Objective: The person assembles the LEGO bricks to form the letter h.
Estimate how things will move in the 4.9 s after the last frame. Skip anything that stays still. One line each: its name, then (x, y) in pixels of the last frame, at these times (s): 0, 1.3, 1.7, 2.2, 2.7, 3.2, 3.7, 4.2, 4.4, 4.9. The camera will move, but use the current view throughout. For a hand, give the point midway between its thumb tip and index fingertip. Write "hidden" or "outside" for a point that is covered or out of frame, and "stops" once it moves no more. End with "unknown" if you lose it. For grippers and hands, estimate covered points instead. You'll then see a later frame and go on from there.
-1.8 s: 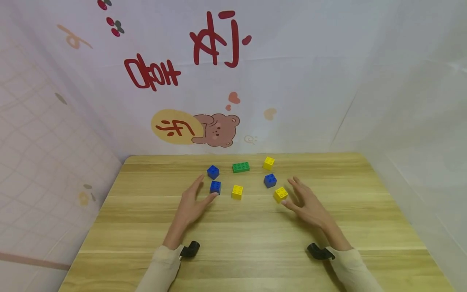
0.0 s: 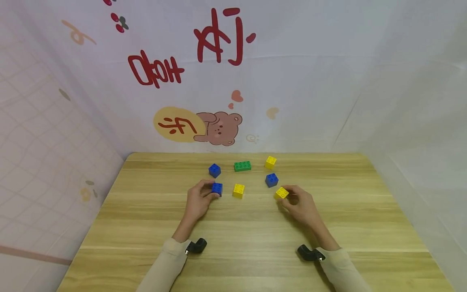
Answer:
blue square LEGO brick: (217, 189) (224, 198) (227, 199) (233, 201) (236, 204) (240, 204) (243, 201) (247, 200) (248, 201) (250, 202)
yellow square LEGO brick: (282, 193) (278, 197) (277, 196) (276, 196) (273, 198) (270, 198) (267, 195) (263, 193) (262, 192) (258, 195)
left hand: (216, 189) (223, 200) (227, 202) (233, 204) (236, 207) (240, 206) (244, 203) (246, 202) (248, 202) (252, 204)
right hand: (282, 196) (279, 200) (278, 199) (277, 198) (273, 200) (271, 200) (268, 197) (264, 195) (262, 195) (258, 196)

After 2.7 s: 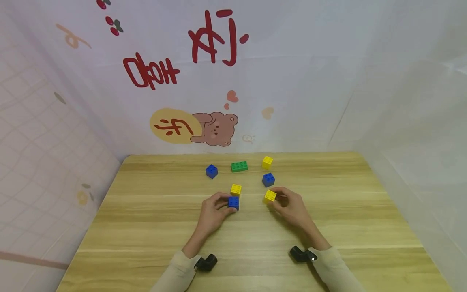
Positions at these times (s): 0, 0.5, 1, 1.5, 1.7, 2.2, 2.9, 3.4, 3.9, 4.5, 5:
blue square LEGO brick: (233, 203) (237, 203) (241, 200) (244, 199) (245, 199) (248, 201) (249, 203) stops
yellow square LEGO brick: (270, 196) (267, 196) (265, 193) (260, 191) (259, 190) (255, 194) (251, 195) stops
left hand: (233, 206) (238, 205) (241, 202) (244, 201) (246, 201) stops
right hand: (270, 198) (268, 198) (265, 195) (261, 193) (259, 193) (255, 195) (251, 197) stops

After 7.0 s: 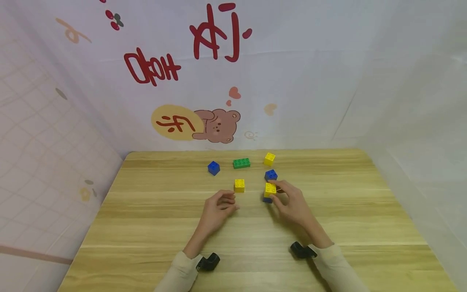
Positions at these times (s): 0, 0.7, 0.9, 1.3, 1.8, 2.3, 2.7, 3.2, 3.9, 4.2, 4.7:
yellow square LEGO brick: (270, 190) (279, 191) stops
blue square LEGO brick: (214, 168) (214, 168) (214, 168) (214, 168) (214, 168) (213, 168) (213, 168) (213, 168) (215, 170) (216, 172) (219, 177)
left hand: (236, 202) (220, 191) (216, 188) (212, 180) (210, 173) (211, 170) (212, 169) (213, 169) (215, 171) (216, 173) (218, 177)
right hand: (270, 190) (281, 191) (280, 189) (272, 184) (255, 183) (243, 186) (239, 187) stops

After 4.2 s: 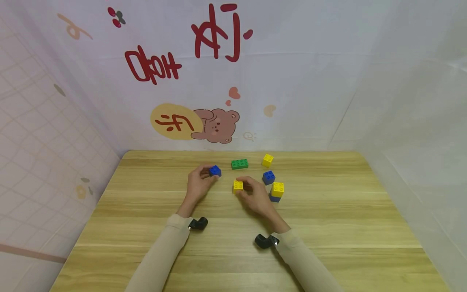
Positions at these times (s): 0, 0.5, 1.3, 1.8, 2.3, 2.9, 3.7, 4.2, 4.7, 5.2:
blue square LEGO brick: (215, 171) (217, 176) (224, 183) (228, 185) (231, 188) (235, 192) (236, 194) stops
left hand: (215, 172) (217, 177) (224, 184) (228, 186) (232, 189) (235, 191) stops

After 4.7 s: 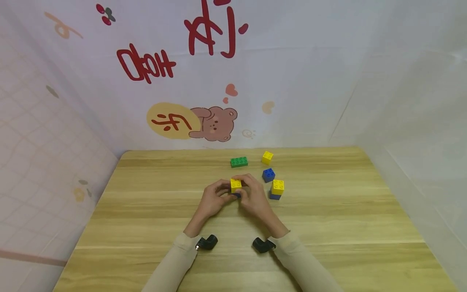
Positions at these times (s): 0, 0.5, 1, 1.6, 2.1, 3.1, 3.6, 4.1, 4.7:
blue square LEGO brick: (274, 196) (274, 196) (274, 196) (274, 196) (274, 196) (274, 196) (274, 198) (272, 198) (266, 201)
left hand: (235, 192) (236, 191) (235, 192) (235, 189) (229, 173) (227, 163) (232, 162) (236, 163) (234, 165)
right hand: (234, 185) (234, 185) (235, 186) (246, 181) (265, 178) (279, 191) (279, 192) (277, 193) (269, 195)

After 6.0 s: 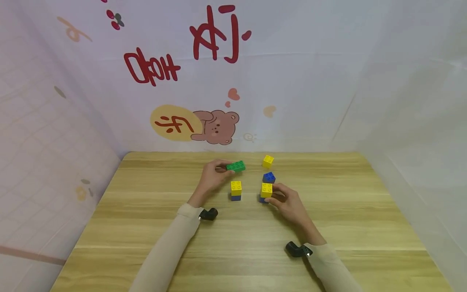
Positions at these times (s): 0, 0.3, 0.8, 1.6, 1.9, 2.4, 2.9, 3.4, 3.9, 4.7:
blue square LEGO brick: (263, 200) (260, 199) (253, 199) (248, 198) stops
yellow square LEGO brick: (266, 190) (263, 190) (256, 189) stops
green rectangular LEGO brick: (236, 166) (234, 167) (236, 170) (239, 180) (239, 182) stops
left hand: (232, 169) (230, 169) (232, 171) (236, 180) (235, 182) (236, 184) stops
right hand: (267, 195) (263, 195) (257, 194) (251, 193) (250, 193) (250, 193) (251, 193) (250, 187) stops

